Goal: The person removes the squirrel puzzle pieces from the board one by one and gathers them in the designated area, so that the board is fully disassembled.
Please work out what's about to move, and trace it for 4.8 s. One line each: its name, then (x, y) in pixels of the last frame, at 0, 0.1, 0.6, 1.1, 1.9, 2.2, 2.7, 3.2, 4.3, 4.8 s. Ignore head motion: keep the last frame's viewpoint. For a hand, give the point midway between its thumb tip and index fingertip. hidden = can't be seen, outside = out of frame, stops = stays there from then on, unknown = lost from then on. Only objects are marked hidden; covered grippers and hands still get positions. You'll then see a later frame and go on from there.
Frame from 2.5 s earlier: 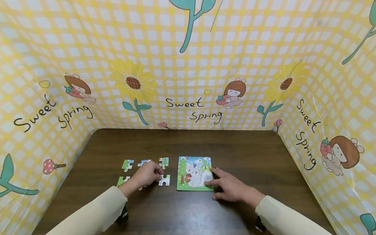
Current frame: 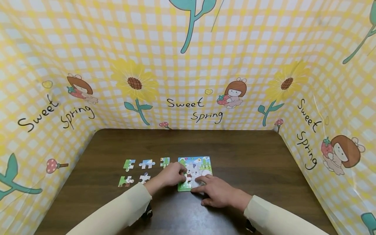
green and brown puzzle corner piece: (184, 184) (184, 184) (184, 181) (149, 188) (117, 201) (118, 202) (118, 202) hidden (120, 202) (120, 202)
left hand: (179, 177) (181, 176) (177, 173) (145, 180) (117, 192) (117, 192) (120, 190) (159, 173) (187, 177) (187, 179)
right hand: (189, 195) (189, 195) (189, 195) (189, 195) (189, 195) (189, 195) (190, 194) (195, 191) (202, 191) (202, 191)

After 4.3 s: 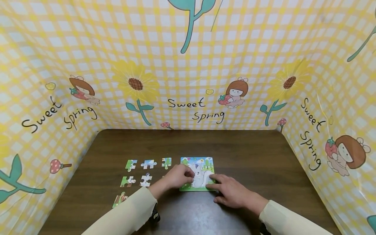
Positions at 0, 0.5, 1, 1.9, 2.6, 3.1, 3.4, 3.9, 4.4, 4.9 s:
mostly white puzzle edge piece: (197, 184) (197, 184) (198, 183) (196, 182) (151, 197) (144, 201) stops
left hand: (188, 178) (188, 179) (188, 181) (186, 177) (144, 191) (137, 195) (136, 196) (146, 184) (183, 172) (198, 174)

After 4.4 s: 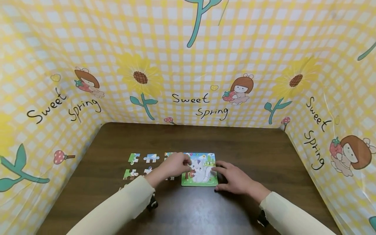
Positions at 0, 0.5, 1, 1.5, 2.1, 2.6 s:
green and white puzzle corner piece: (210, 180) (210, 180) (210, 180) (211, 180) (210, 178) (184, 183)
left hand: (185, 167) (200, 170) (197, 177) (200, 175) (201, 172) (175, 177)

